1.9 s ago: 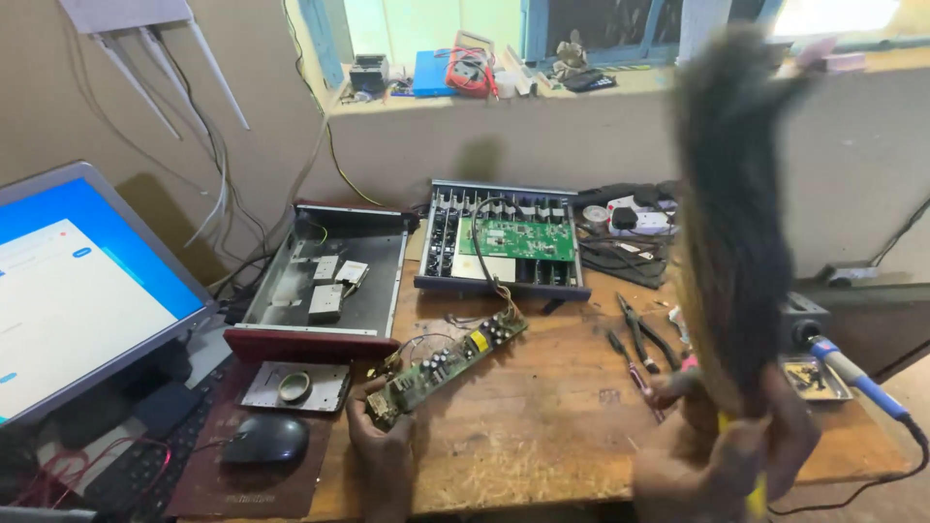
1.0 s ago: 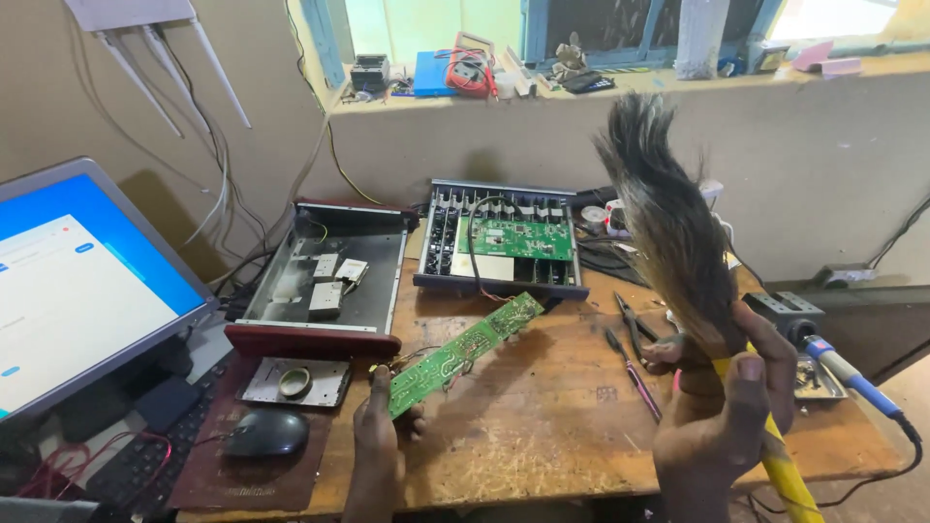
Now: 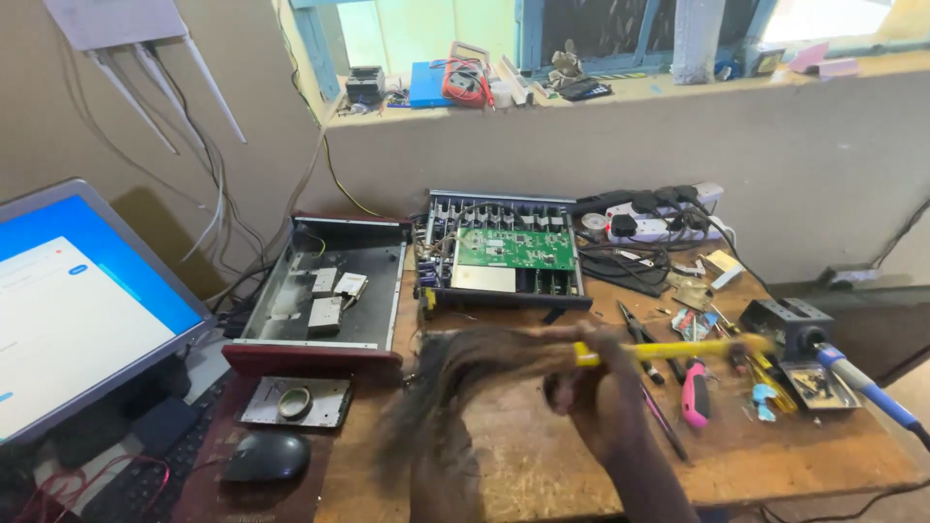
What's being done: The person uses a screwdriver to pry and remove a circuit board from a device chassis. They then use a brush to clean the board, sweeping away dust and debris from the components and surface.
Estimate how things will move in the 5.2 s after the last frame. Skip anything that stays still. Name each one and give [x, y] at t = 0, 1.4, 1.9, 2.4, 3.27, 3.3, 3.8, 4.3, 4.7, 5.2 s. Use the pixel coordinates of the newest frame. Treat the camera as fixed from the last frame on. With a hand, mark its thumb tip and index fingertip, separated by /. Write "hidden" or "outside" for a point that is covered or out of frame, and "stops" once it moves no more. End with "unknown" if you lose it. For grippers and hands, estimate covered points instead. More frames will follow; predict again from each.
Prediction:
long green circuit board: [427, 302] [459, 328] [458, 323] [458, 329] [461, 318] [461, 324] [457, 335] [463, 356] [472, 365] [479, 371]
long-haired brush with yellow handle: [581, 353] [688, 332] [704, 317] [707, 322] [629, 326] [650, 319] [610, 350] [587, 359] [602, 348] [607, 382]
left hand: [431, 408]/[437, 417] [434, 403]/[453, 429] [432, 398]/[454, 414] [435, 402]/[456, 414] [430, 395]/[455, 400] [432, 396]/[456, 402] [405, 401]/[438, 393] [446, 413]/[437, 397] [427, 421]/[430, 393] [427, 424]/[430, 383]
right hand: [585, 322]/[548, 330] [667, 308]/[673, 298] [705, 301]/[682, 293] [709, 303]/[687, 289] [641, 308]/[605, 308] [662, 306]/[630, 300] [613, 325]/[581, 320] [629, 364]/[597, 353] [599, 339]/[582, 335] [614, 357]/[579, 358]

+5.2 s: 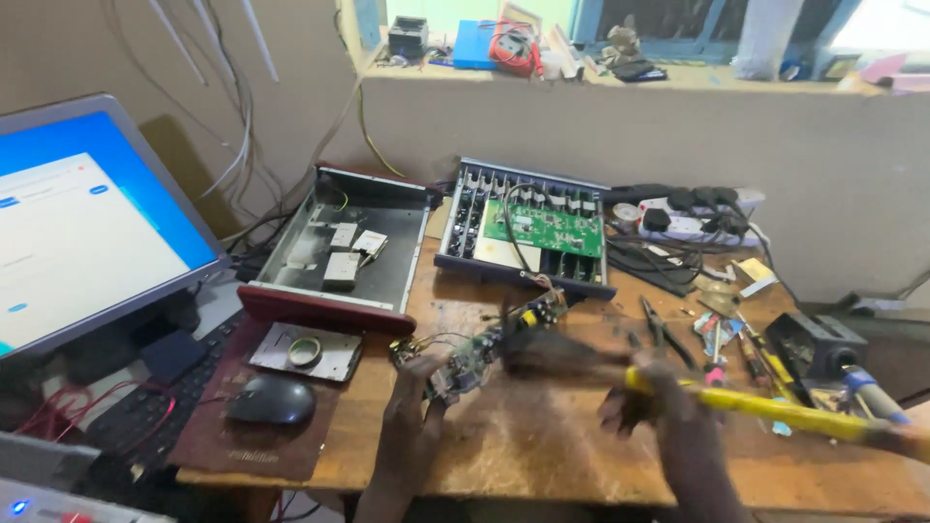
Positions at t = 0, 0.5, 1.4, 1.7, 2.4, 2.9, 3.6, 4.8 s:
long green circuit board: [491, 349] [486, 336] [474, 337] [473, 344] [471, 347] [470, 343] [468, 343] [460, 340]
long-haired brush with yellow handle: [634, 378] [643, 375] [520, 391] [520, 391] [520, 391] [520, 391] [520, 391] [565, 372]
small purple-handled brush: [639, 341] [639, 341] [636, 356] [578, 340] [496, 342] [488, 339] [490, 351] [532, 411]
left hand: [431, 394]/[441, 354] [431, 392]/[436, 351] [446, 381]/[424, 377] [463, 394]/[431, 373] [464, 396]/[440, 357] [462, 397]/[439, 359] [462, 398]/[439, 362] [438, 396]/[423, 349]
right hand: [640, 352]/[600, 348] [645, 375]/[612, 363] [639, 371]/[648, 383] [585, 358]/[589, 355] [507, 367]/[506, 363] [506, 369]/[503, 365] [530, 386]/[530, 383] [557, 384]/[560, 372]

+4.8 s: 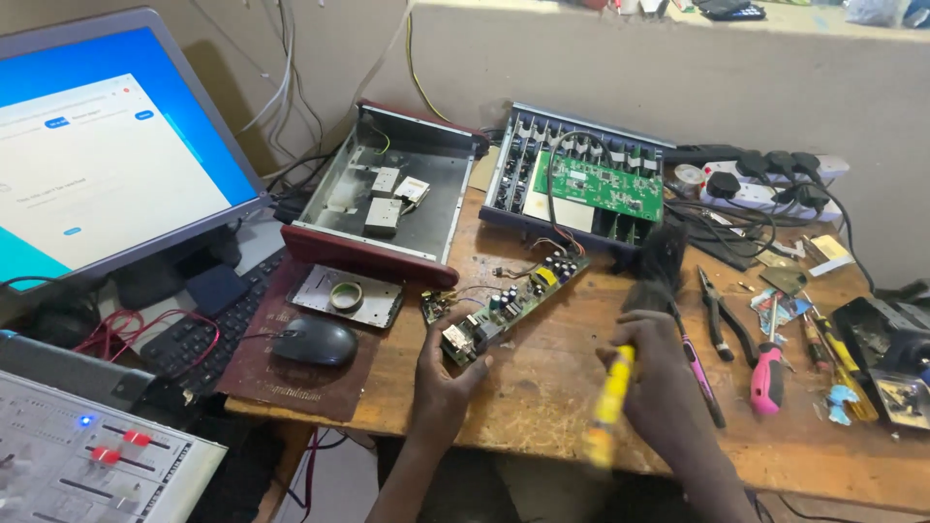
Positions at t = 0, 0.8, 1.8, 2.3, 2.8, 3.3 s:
long-haired brush with yellow handle: [628, 349] [651, 374] [790, 375] [813, 377] [741, 337] [655, 363]
left hand: [487, 359]/[475, 311] [483, 347]/[459, 305] [480, 332]/[447, 301] [478, 329]/[450, 299] [472, 328]/[457, 304] [475, 360]/[464, 312]
right hand: [610, 359]/[615, 348] [639, 387]/[619, 376] [750, 386]/[737, 362] [741, 402]/[731, 380] [715, 366]/[693, 349] [658, 389]/[647, 399]

